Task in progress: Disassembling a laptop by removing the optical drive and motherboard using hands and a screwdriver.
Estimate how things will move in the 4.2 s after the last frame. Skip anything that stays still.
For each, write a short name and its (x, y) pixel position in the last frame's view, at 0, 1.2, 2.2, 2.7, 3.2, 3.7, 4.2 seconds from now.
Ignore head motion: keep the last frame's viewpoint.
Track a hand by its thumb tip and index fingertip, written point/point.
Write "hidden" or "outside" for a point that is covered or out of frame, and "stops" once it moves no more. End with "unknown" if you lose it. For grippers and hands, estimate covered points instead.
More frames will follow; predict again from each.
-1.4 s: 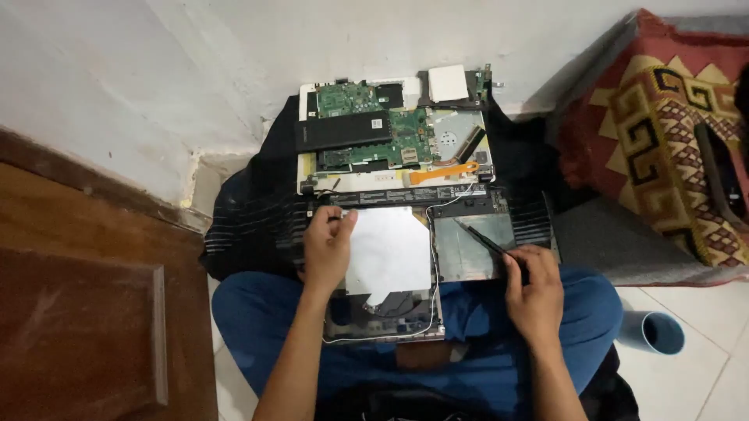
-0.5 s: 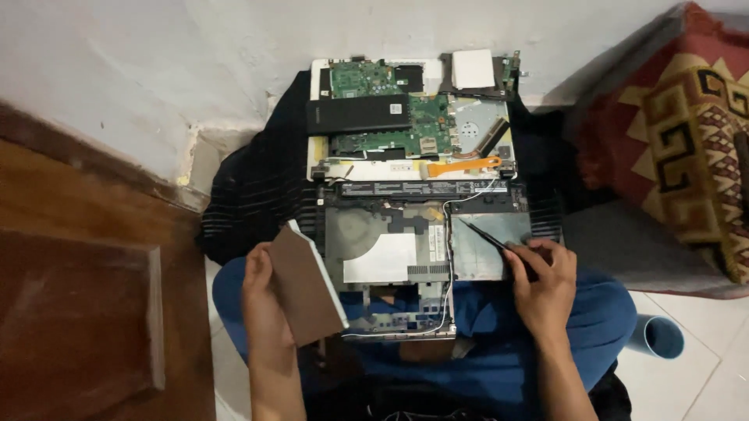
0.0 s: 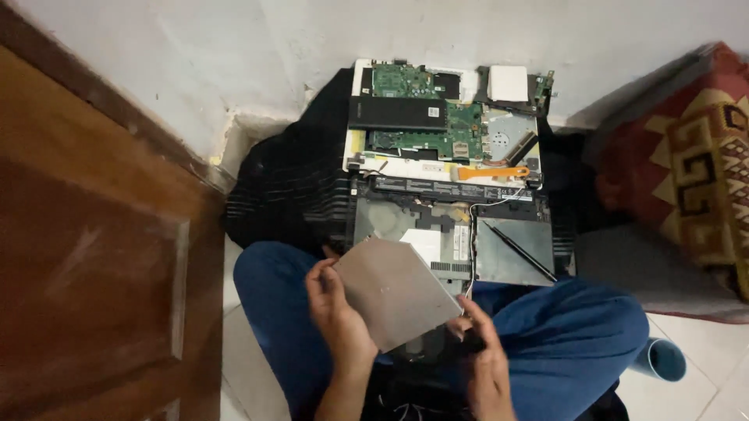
silver optical drive: (392, 292) (393, 281) (436, 304) (419, 293) (420, 293) (440, 298) (438, 302)
left hand: (329, 274)/(339, 262) (334, 303)/(326, 273) (397, 311)/(381, 262) (375, 304)/(354, 258) (375, 302)/(354, 257) (401, 306)/(385, 260) (398, 309)/(384, 264)
right hand: (485, 345)/(462, 303) (538, 311)/(542, 283) (489, 319)/(500, 286) (512, 297)/(506, 265) (527, 297)/(522, 270) (496, 307)/(492, 280) (501, 309)/(489, 284)

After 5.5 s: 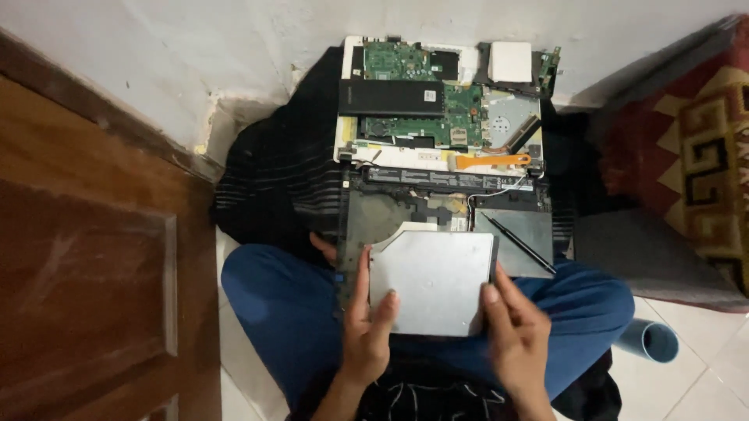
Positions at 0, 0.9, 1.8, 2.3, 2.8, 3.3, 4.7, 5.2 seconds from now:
silver optical drive: (431, 283) (448, 264) (403, 294) (386, 290) (373, 285) (365, 272) (419, 274) (417, 276)
left hand: (393, 300)/(369, 249) (390, 271)/(392, 241) (370, 248)/(400, 215) (355, 242)/(401, 224) (298, 247)/(377, 228) (292, 251)/(347, 212) (305, 278)/(360, 214) (301, 286)/(360, 215)
right hand: (488, 294)/(494, 261) (509, 294)/(522, 260) (438, 362)/(426, 359) (382, 366)/(421, 300) (379, 362)/(393, 300) (379, 343)/(386, 298) (488, 304)/(444, 271) (488, 300)/(440, 269)

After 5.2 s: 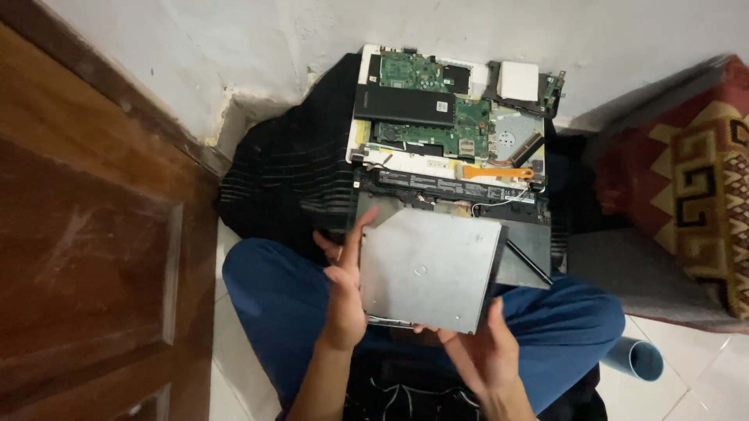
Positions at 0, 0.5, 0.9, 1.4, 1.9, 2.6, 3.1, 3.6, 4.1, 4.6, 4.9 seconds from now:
silver optical drive: (431, 270) (434, 270) (429, 265) (450, 274) (423, 263) (444, 274) (457, 307) (390, 298) (376, 273) (384, 260) (391, 260)
left hand: (327, 270)/(379, 209) (329, 285)/(383, 213) (307, 278)/(380, 209) (356, 263)/(406, 209) (347, 244)/(377, 204) (392, 262)/(397, 216) (403, 294)/(413, 245) (314, 301)/(376, 214) (312, 244)/(373, 195) (321, 233)/(384, 188) (330, 239)/(389, 186)
right hand: (497, 297)/(450, 267) (491, 295)/(450, 268) (499, 298)/(467, 273) (522, 278)/(507, 245) (474, 279)/(469, 264) (503, 271)/(490, 246) (583, 335)/(491, 316) (362, 394)/(387, 319) (405, 332)/(402, 326) (398, 321)/(442, 258) (404, 315)/(433, 267)

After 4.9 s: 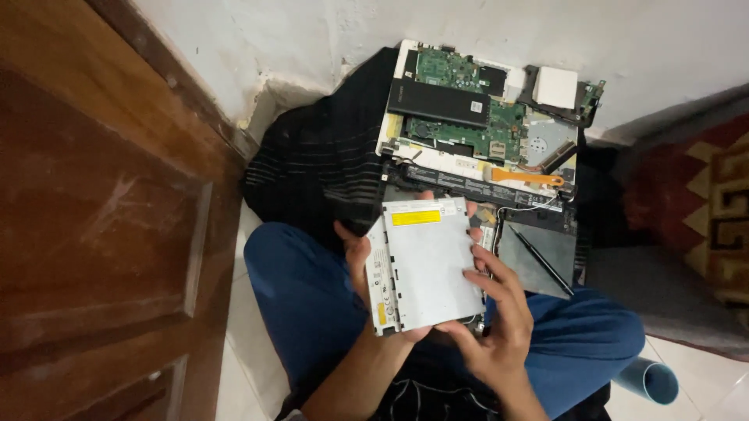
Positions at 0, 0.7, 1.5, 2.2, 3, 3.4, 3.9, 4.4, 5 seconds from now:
silver optical drive: (424, 265) (414, 263) (424, 260) (455, 249) (382, 218) (393, 222) (420, 223) (472, 244) (462, 236)
left hand: (366, 240)/(427, 192) (349, 230)/(416, 184) (372, 230)/(428, 191) (427, 237)/(396, 194) (329, 215)/(337, 190) (340, 226)/(357, 200) (372, 230)/(358, 203) (440, 270)/(437, 249) (428, 258)/(426, 231)
right hand: (431, 323)/(464, 277) (419, 348)/(465, 256) (413, 337)/(466, 251) (492, 287)/(484, 299) (488, 314)/(480, 335) (517, 302)/(499, 323) (532, 274)/(507, 287) (521, 264)/(561, 242) (469, 291)/(523, 244)

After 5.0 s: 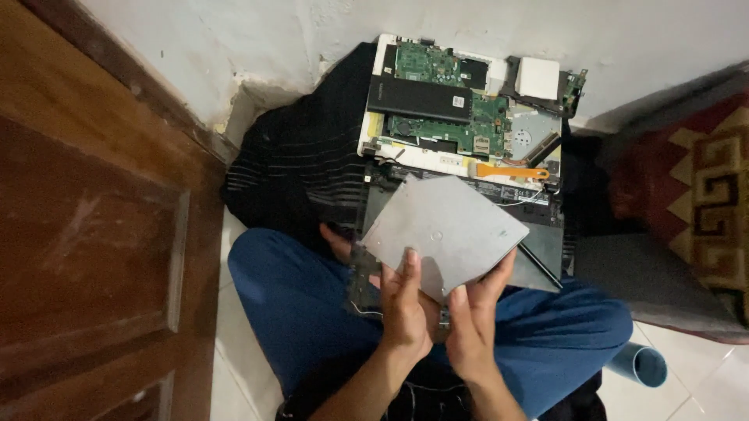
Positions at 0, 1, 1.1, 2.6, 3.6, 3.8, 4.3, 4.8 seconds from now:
silver optical drive: (446, 235) (449, 260) (440, 260) (438, 259) (447, 245) (436, 255) (435, 277) (427, 287)
left hand: (412, 259)/(410, 230) (422, 274)/(397, 224) (418, 273)/(397, 233) (415, 261)/(425, 234) (458, 318)/(414, 196) (450, 335)/(421, 198) (443, 341)/(429, 213) (394, 363)/(426, 228)
right hand: (454, 291)/(507, 241) (479, 312)/(474, 287) (477, 303)/(464, 286) (460, 328)/(436, 269) (465, 317)/(449, 272) (456, 326)/(443, 263) (424, 354)/(439, 270) (423, 387)/(453, 259)

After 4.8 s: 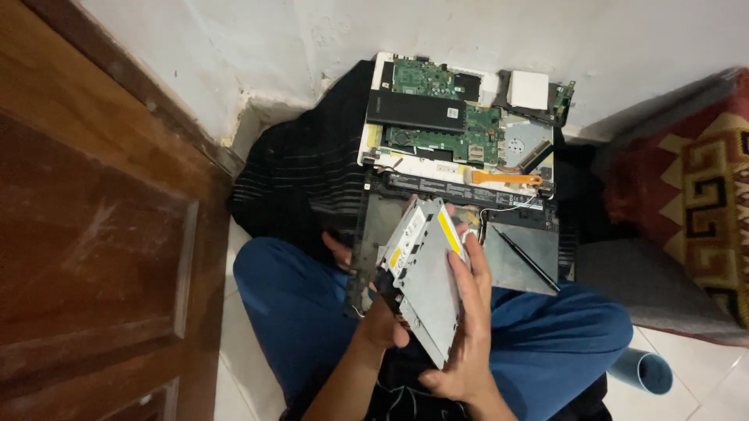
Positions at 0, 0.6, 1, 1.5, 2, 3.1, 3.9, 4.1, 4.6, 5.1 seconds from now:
silver optical drive: (423, 278) (411, 277) (413, 277) (411, 284) (417, 280) (421, 283) (434, 283) (437, 280) stops
left hand: (392, 350)/(422, 225) (400, 321)/(395, 202) (409, 323)/(393, 204) (409, 343)/(398, 209) (414, 334)/(406, 201) (411, 363)/(434, 214) (456, 331)/(448, 228) (447, 324)/(445, 217) (440, 320)/(438, 217) (441, 312)/(436, 213)
right hand: (418, 370)/(447, 252) (406, 349)/(455, 262) (409, 349)/(452, 257) (414, 368)/(440, 259) (417, 363)/(447, 253) (391, 369)/(442, 256) (412, 345)/(438, 262) (425, 342)/(445, 262) (440, 338)/(434, 272) (440, 327)/(438, 264)

